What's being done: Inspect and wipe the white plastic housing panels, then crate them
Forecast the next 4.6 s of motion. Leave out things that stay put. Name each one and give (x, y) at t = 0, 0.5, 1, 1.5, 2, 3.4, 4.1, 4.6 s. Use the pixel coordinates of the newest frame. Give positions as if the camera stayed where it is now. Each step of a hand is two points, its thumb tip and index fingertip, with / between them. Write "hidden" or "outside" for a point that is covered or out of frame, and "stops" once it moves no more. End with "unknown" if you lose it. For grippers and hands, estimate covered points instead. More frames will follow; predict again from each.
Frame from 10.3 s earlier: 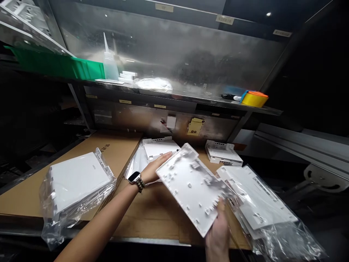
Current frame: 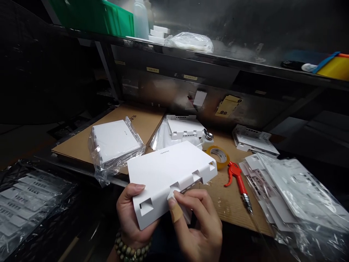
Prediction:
white plastic housing panel: (170, 175) (170, 174) (171, 176) (173, 178) (174, 179) (184, 186) (195, 189) (193, 174)
small white wiping cloth: (172, 195) (150, 215) (200, 213) (204, 217) (271, 220) (250, 198) (253, 202) (251, 193)
right hand: (176, 203)/(175, 198) (159, 215)/(156, 214) (198, 216)/(198, 210) (206, 225)/(202, 210) (277, 209)/(272, 203) (258, 193)/(248, 188) (262, 195)/(249, 191) (253, 194)/(253, 189)

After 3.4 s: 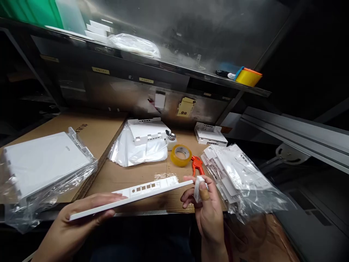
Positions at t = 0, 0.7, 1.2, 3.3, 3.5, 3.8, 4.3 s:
white plastic housing panel: (139, 195) (146, 196) (152, 179) hidden hidden (140, 206) (142, 200)
small white wiping cloth: (198, 188) (199, 191) (199, 182) (179, 163) (183, 163) (147, 166) (149, 151)
right hand: (203, 182)/(197, 179) (205, 183)/(198, 181) (200, 183)/(201, 179) (182, 167)/(178, 162) (186, 168)/(184, 162) (155, 170)/(149, 162) (154, 152)/(152, 149)

